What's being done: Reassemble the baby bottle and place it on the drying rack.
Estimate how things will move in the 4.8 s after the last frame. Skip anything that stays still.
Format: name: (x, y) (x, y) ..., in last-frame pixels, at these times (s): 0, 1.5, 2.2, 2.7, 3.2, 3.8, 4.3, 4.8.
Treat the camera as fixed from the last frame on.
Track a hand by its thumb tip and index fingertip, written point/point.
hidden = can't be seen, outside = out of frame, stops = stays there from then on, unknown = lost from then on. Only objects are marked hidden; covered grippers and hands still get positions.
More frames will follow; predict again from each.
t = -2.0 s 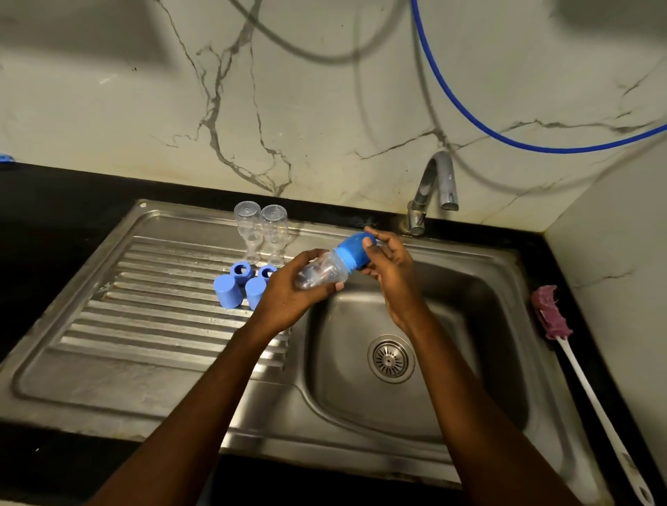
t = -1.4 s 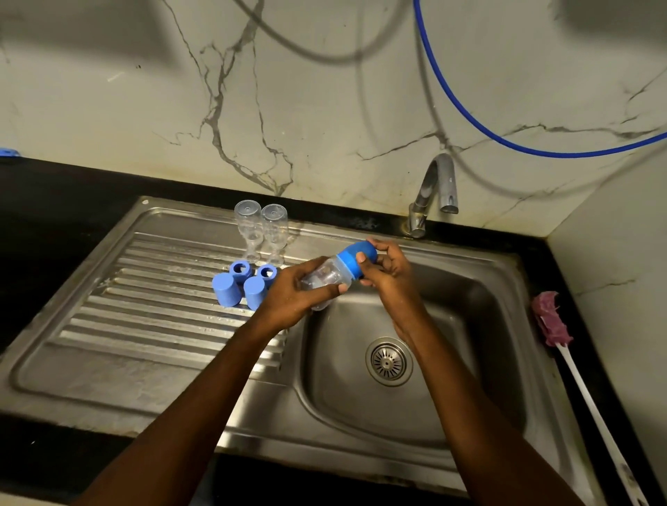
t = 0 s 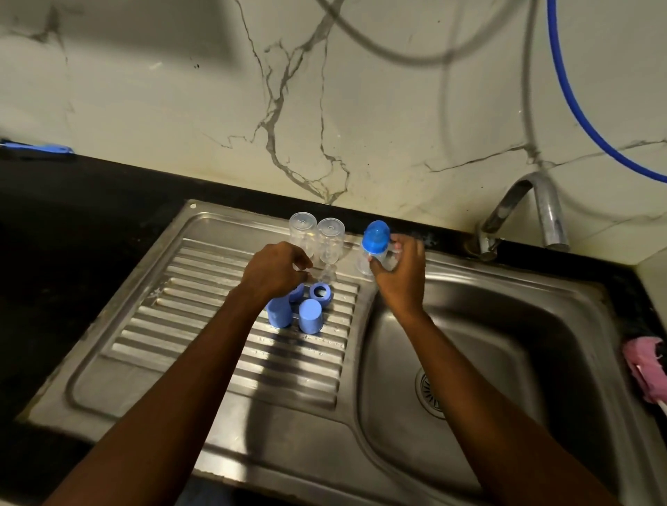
blue screw ring: (321, 294) (321, 294) (355, 273) (393, 309) (427, 329) (422, 326) (412, 331) (408, 333)
clear silicone teat: (327, 274) (328, 269) (329, 270) (379, 305) (437, 328) (436, 327) (428, 333) (424, 332)
left hand: (306, 272)/(306, 263) (335, 265)/(323, 262) (338, 271)/(318, 260) (381, 312)/(381, 298) (421, 313)/(409, 297) (434, 326)/(427, 308) (418, 325)/(417, 306) (410, 326)/(411, 314)
right hand: (371, 262)/(392, 241) (374, 281)/(380, 271) (352, 286)/(366, 262) (391, 326)/(403, 297) (434, 328)/(439, 318) (444, 336)/(435, 325) (427, 329)/(424, 322) (415, 335)/(416, 316)

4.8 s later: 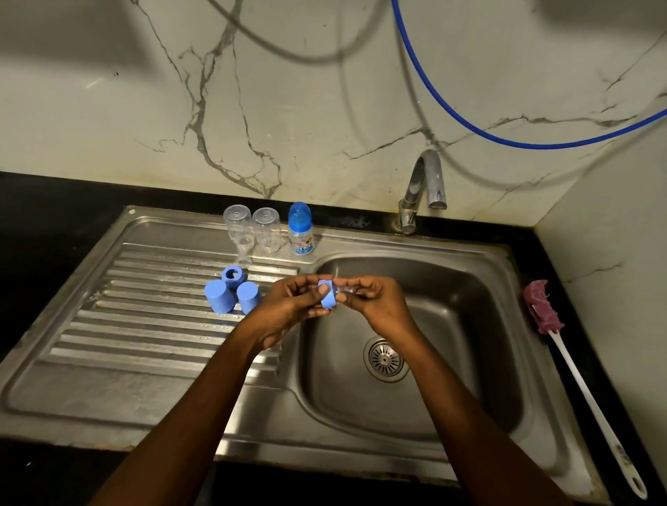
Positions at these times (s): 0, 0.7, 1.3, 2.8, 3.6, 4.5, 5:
clear baby bottle body: (267, 230) (267, 230) (267, 230) (271, 241) (339, 319) (341, 302) (344, 299)
blue screw ring: (327, 293) (330, 287) (329, 278) (340, 263) (372, 296) (366, 294) (368, 287)
clear silicone teat: (343, 292) (349, 290) (344, 279) (360, 269) (386, 286) (384, 288) (387, 278)
left hand: (328, 287)/(333, 280) (335, 298)/(334, 274) (331, 288)/(330, 263) (272, 246)/(253, 218) (344, 336)/(357, 315) (350, 325)/(348, 280) (357, 322)/(352, 283)
right hand: (336, 297)/(334, 279) (341, 294)/(340, 280) (339, 281)/(339, 274) (344, 270)/(347, 252) (382, 312)/(367, 288) (363, 289)/(375, 302) (365, 275)/(371, 296)

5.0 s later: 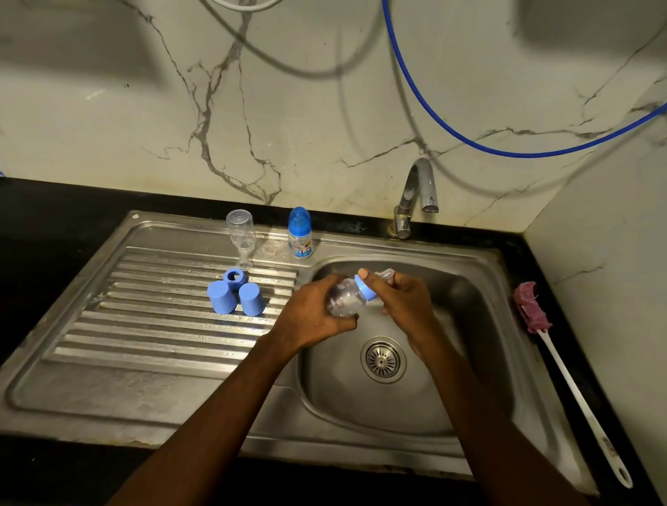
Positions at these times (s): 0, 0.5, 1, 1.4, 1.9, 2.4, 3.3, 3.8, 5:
clear baby bottle body: (343, 298) (349, 294) (343, 295) (314, 301) (261, 287) (224, 288) (298, 290) (280, 271) (274, 242)
blue screw ring: (366, 286) (361, 273) (364, 273) (328, 269) (271, 263) (235, 266) (321, 277) (303, 256) (274, 226)
light blue bottle cap: (251, 298) (251, 298) (251, 298) (251, 298) (260, 291) (269, 283) (337, 264) (319, 241) (273, 210)
clear silicone teat: (384, 276) (373, 262) (370, 264) (334, 257) (276, 248) (237, 249) hidden hidden hidden
left hand: (356, 319)/(350, 282) (361, 313)/(354, 285) (357, 319)/(358, 304) (327, 314)/(328, 306) (278, 303)/(273, 289) (245, 298)/(213, 275) (316, 303)/(306, 276) (301, 280)/(283, 251) (219, 247)/(215, 244)
right hand: (363, 274)/(368, 295) (357, 270)/(363, 281) (346, 270)/(348, 275) (319, 273)/(309, 269) (279, 262)/(272, 257) (262, 291)/(274, 272) (333, 261)/(343, 255) (310, 249)/(328, 228) (274, 220)/(276, 194)

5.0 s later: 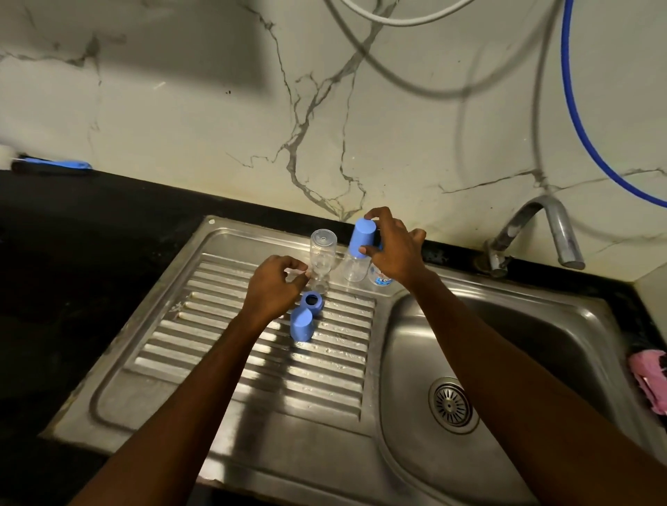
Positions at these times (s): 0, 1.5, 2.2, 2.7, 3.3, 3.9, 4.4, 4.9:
blue screw ring: (312, 303) (312, 303) (352, 299) (390, 300) (430, 340) (438, 352) (428, 345) (431, 340)
clear silicone teat: (319, 284) (319, 284) (317, 282) (363, 298) (444, 340) (450, 348) (445, 342) (447, 338)
left hand: (307, 273)/(301, 267) (309, 283)/(304, 282) (322, 281)/(313, 278) (371, 308)/(364, 291) (421, 336)/(428, 326) (447, 366)/(440, 336) (432, 348)/(431, 326) (436, 349)/(432, 321)
right hand: (364, 247)/(370, 219) (334, 320)/(327, 295) (343, 310)/(355, 295) (386, 317)/(397, 290) (430, 357)/(437, 322) (444, 352)/(443, 345) (442, 348)/(439, 331) (443, 337)/(444, 329)

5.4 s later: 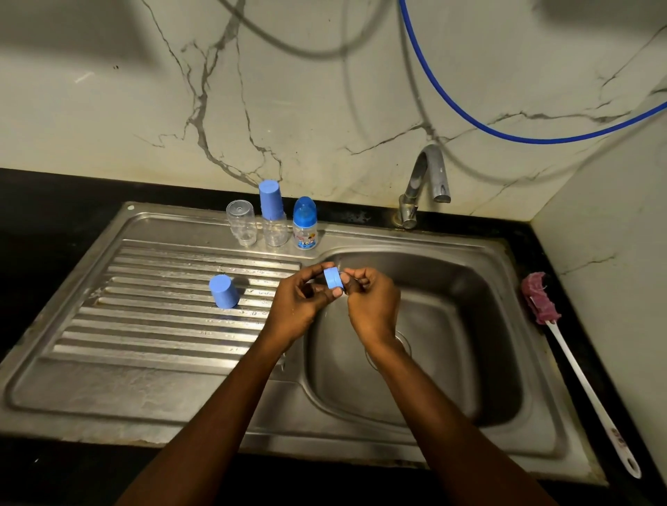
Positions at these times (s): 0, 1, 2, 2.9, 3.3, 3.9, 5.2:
clear baby bottle body: (242, 222) (242, 222) (242, 222) (244, 220) (233, 218) (300, 268) (315, 287)
blue screw ring: (332, 279) (334, 279) (332, 285) (328, 271) (323, 262) (336, 257) (339, 274)
clear silicone teat: (348, 278) (356, 280) (347, 284) (346, 269) (342, 264) (354, 253) (357, 263)
left hand: (341, 291)/(332, 264) (326, 275)/(328, 264) (335, 293)/(331, 272) (253, 220)/(231, 194) (245, 220)/(217, 199) (281, 258)/(300, 262) (326, 308)/(319, 281)
right hand: (346, 277)/(343, 273) (345, 287)/(347, 275) (342, 283)/(340, 280) (337, 259)/(334, 266) (330, 259)/(324, 251) (332, 268)/(335, 242) (330, 269)/(340, 273)

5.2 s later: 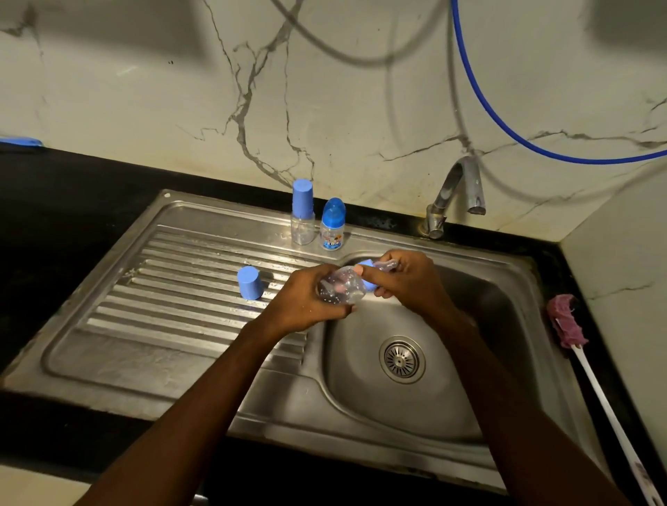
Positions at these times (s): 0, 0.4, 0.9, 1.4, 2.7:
clear baby bottle body: (341, 287) (331, 278) (328, 279) (238, 259) (285, 264)
blue screw ring: (368, 275) (349, 258) (344, 257) (256, 234) (314, 249)
light blue bottle cap: (250, 283) (250, 283) (250, 283) hidden (332, 234)
clear silicone teat: (387, 266) (364, 246) (357, 239) (265, 217) hidden
left hand: (351, 308)/(347, 281) (346, 297)/(342, 280) (344, 296)/(342, 286) (265, 271)/(253, 253) (310, 277)/(301, 252)
right hand: (359, 270)/(368, 275) (345, 255)/(339, 253) (337, 243)/(330, 240) (278, 231)/(269, 235) (325, 226)/(339, 230)

